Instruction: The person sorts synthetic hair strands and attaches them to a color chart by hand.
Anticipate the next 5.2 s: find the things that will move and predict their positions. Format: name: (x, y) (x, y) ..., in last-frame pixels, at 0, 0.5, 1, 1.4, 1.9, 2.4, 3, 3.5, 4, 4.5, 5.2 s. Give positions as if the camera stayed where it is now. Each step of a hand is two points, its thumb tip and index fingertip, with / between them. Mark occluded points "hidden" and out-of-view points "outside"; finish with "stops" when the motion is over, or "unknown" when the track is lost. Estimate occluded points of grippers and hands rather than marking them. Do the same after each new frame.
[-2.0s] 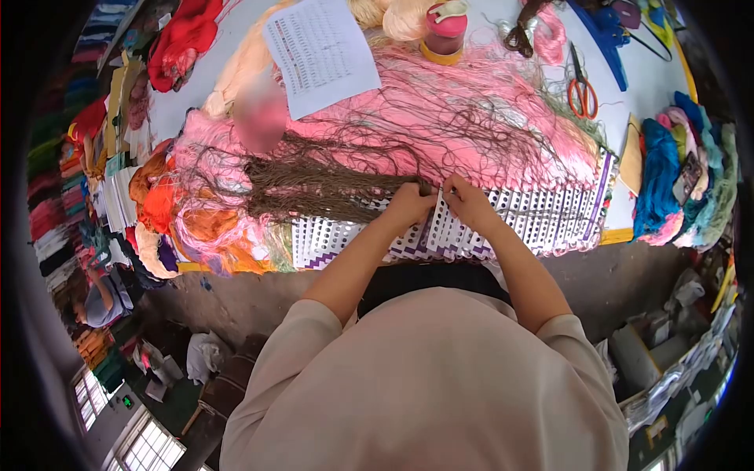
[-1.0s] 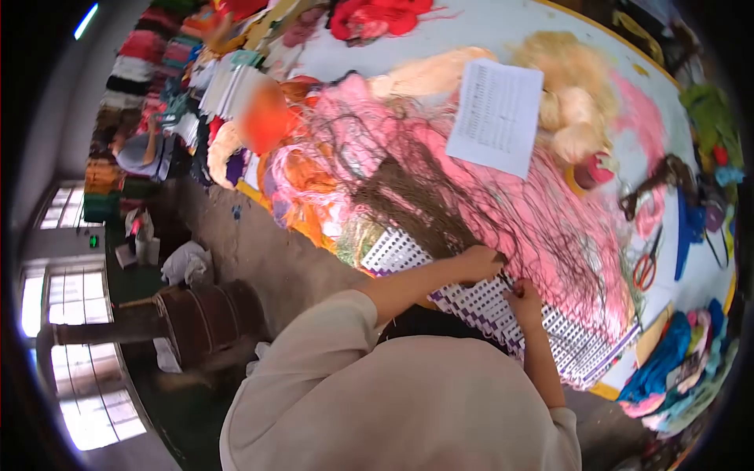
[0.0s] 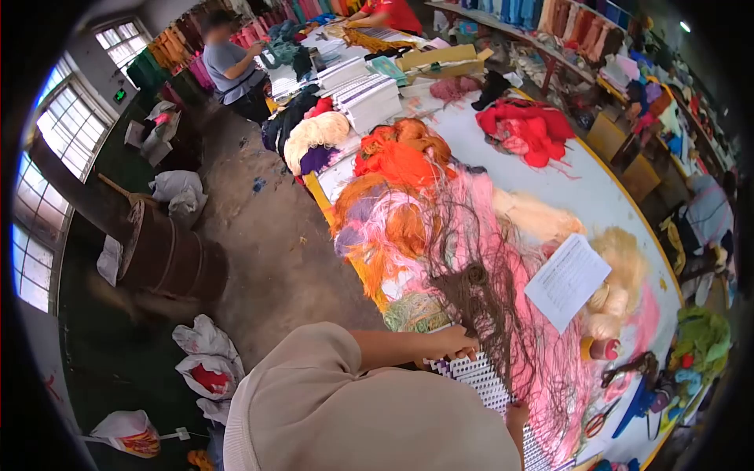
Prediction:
brown synthetic hair bundle: (474, 304) (472, 304) (474, 305) (474, 299) (471, 300) (457, 291) (481, 287) (490, 290) (466, 291) (519, 339) (519, 358)
left hand: (478, 346)/(476, 353) (472, 347)/(464, 356) (476, 351)/(468, 360) (477, 344)/(475, 350) (464, 317)/(465, 327) (481, 308)/(488, 322) (511, 282)/(534, 299) (519, 293)/(533, 306) (444, 218)/(439, 217) (533, 383)/(529, 387) (527, 411)/(523, 413)
right hand: (508, 404)/(513, 405) (508, 404)/(514, 406) (509, 404)/(513, 405) (555, 350)/(563, 346) (614, 308)/(622, 295) (495, 338)/(495, 336) (514, 311)/(516, 306) (532, 317)/(529, 313) outside (546, 445)/(546, 443) (529, 415)/(530, 415)

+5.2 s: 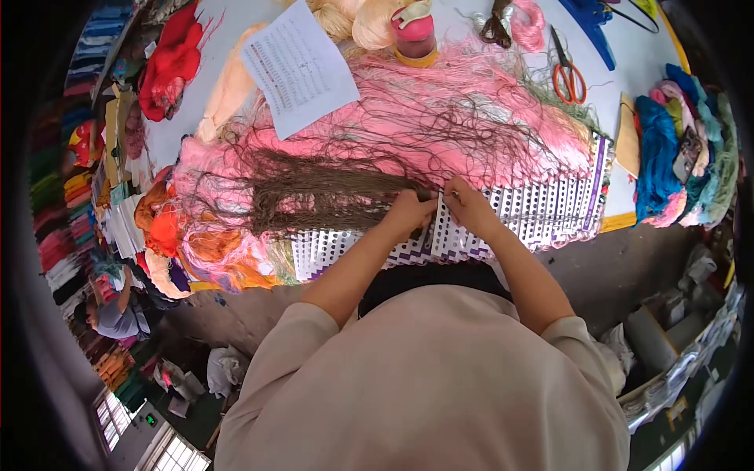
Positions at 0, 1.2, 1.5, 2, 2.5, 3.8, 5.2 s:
brown synthetic hair bundle: (336, 194) (268, 217) (233, 211) (244, 246) (209, 290) (252, 230) (334, 204)
left hand: (438, 200)/(437, 206) (301, 187)/(304, 198) (227, 211)/(241, 208) (293, 220)/(329, 204) (231, 283)/(265, 262) (218, 228)/(224, 218) (427, 195)/(426, 196)
right hand: (448, 199)/(450, 196) (439, 212)/(445, 197) (444, 208)/(443, 193) (382, 209)/(384, 193) (270, 282)/(272, 281) (672, 273)/(673, 259) (463, 202)/(460, 195)

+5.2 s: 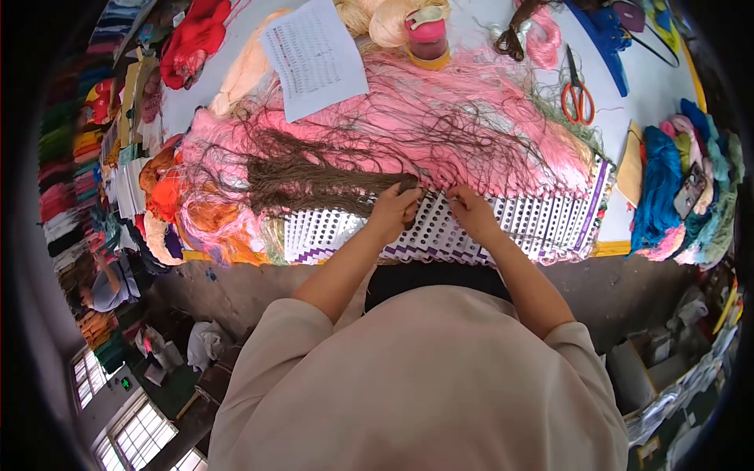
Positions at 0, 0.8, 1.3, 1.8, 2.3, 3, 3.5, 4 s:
brown synthetic hair bundle: (328, 188) (330, 190) (313, 181) (246, 204) (231, 224) (203, 248) (182, 278) (184, 275)
left hand: (418, 192)/(417, 193) (445, 206)/(455, 204) (292, 154)/(298, 162) (300, 208)/(313, 209) (289, 248)/(303, 250) (234, 257)/(257, 272) (185, 279)/(213, 262) (207, 276)/(233, 264)

